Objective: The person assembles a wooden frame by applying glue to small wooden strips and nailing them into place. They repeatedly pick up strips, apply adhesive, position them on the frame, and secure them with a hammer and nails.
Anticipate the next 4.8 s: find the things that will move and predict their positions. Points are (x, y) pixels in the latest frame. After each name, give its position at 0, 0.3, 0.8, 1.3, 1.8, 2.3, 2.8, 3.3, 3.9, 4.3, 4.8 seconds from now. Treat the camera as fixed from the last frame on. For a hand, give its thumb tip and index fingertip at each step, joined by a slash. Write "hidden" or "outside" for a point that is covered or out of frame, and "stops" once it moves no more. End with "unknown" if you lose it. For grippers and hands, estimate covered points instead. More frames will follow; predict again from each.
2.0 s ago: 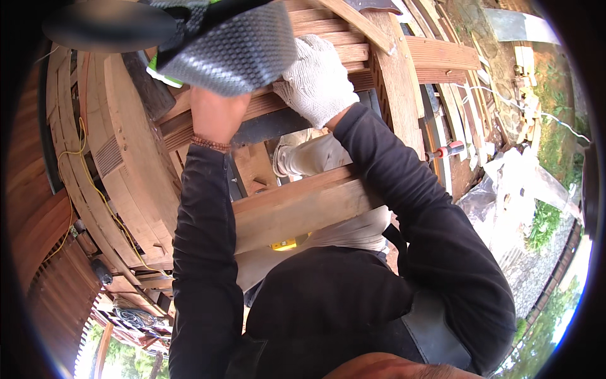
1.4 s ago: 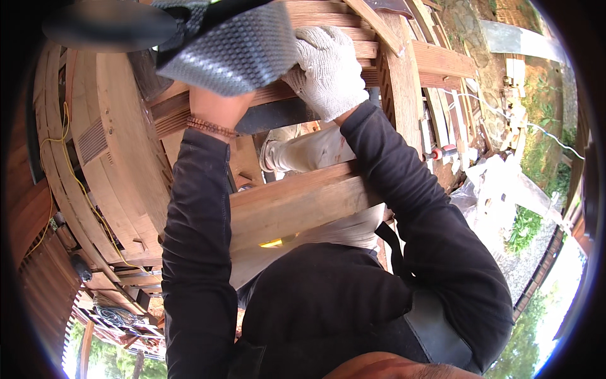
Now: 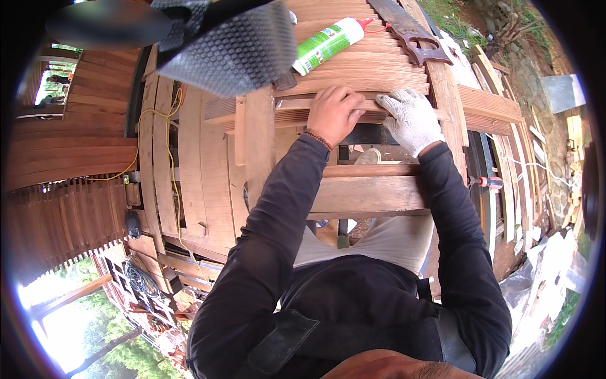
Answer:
short wooden slat: (341, 104) (349, 107) (354, 101) (354, 97) (361, 87) (371, 97) (371, 97) (371, 97) (370, 98) (361, 100) (359, 98)
dark-handled hatchet hammer: (284, 80) (284, 80) (284, 80) (284, 80) (284, 80) (284, 80) (273, 71) (260, 61) (455, 143) (452, 142) (446, 137)
left hand: (363, 116)/(362, 100) (368, 117)/(364, 103) (361, 113)/(360, 92) (360, 111)/(357, 90) (352, 106)/(347, 87) (244, 151)/(234, 149) (255, 153)/(241, 151) (251, 151)/(227, 143) (393, 100)/(392, 80) stops
right hand: (390, 118)/(382, 99) (387, 119)/(382, 100) (377, 113)/(373, 92) (376, 108)/(370, 89) (365, 105)/(359, 86) (307, 86)/(301, 63) (261, 48)/(271, 37) (256, 102)/(272, 72) (450, 144)/(452, 123) (448, 145)/(452, 119) (438, 152)/(454, 123)

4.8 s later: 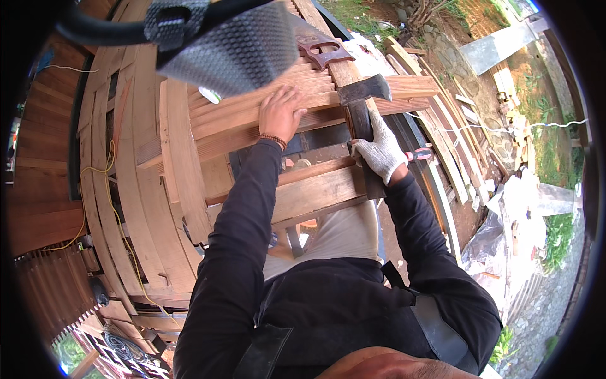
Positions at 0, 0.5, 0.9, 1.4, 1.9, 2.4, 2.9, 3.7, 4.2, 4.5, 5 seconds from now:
short wooden slat: (267, 114) (261, 117) (256, 116) (257, 117) (259, 117) (258, 116) (260, 117) (254, 113) (253, 111) (272, 100) (277, 103)
dark-handled hatchet hammer: (363, 128) (367, 137) (354, 136) (366, 142) (360, 137) (357, 133) (387, 170) (324, 62) (313, 54) (305, 73) (305, 73)
left hand: (303, 110)/(300, 94) (308, 109)/(305, 94) (308, 107)/(307, 92) (307, 109)/(307, 94) (308, 111)/(308, 96) (304, 107)/(305, 91) (305, 111)/(303, 96) (300, 112)/(303, 96) (302, 112)/(305, 98) (275, 120)/(275, 102) (259, 125)/(258, 108)
right hand: (356, 143)/(367, 113) (354, 148)/(371, 111) (349, 146)/(359, 111) (351, 149)/(367, 112) (350, 144)/(359, 109) (347, 144)/(356, 114) (377, 183)/(390, 144) (309, 66)/(318, 51) (295, 54)/(304, 43) (291, 111)/(288, 87) (285, 121)/(280, 104)

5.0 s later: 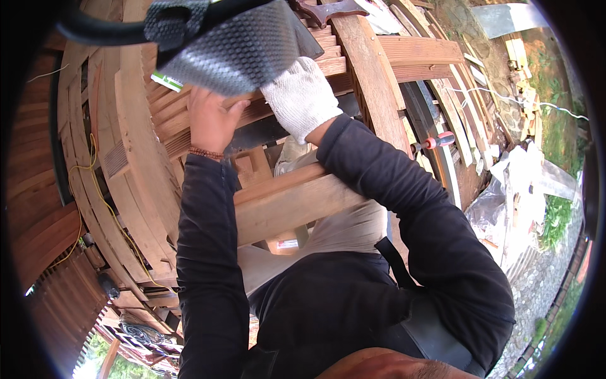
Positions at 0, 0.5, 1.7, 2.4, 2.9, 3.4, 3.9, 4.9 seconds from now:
green and white glue bottle: (170, 80) (170, 80) hidden hidden (185, 59) (425, 53) (368, 33) (365, 23)
left hand: (241, 103)/(237, 83) (244, 103)/(239, 83) (250, 102)/(248, 82) (252, 102)/(250, 82) (265, 96)/(260, 77) (267, 93)/(263, 77) (272, 88)/(267, 74) (272, 86)/(269, 71)
right hand: (274, 97)/(265, 75) (275, 96)/(266, 78) (283, 89)/(269, 73) (284, 90)/(271, 74) (213, 34)/(189, 26) (392, 64)/(414, 34) (360, 57)/(377, 25) (355, 46)/(374, 13)

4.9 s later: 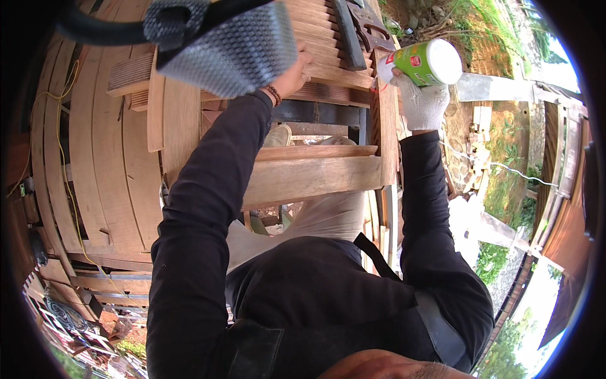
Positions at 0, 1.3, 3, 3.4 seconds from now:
green and white glue bottle: (419, 64) (223, 22) stops
left hand: (307, 76)/(311, 63) (255, 79)/(259, 59) (259, 84)/(264, 65) (266, 121)/(256, 97)
right hand: (395, 73)/(414, 58) (277, 80)/(274, 65) (331, 66)/(340, 51) (344, 112)/(365, 87)

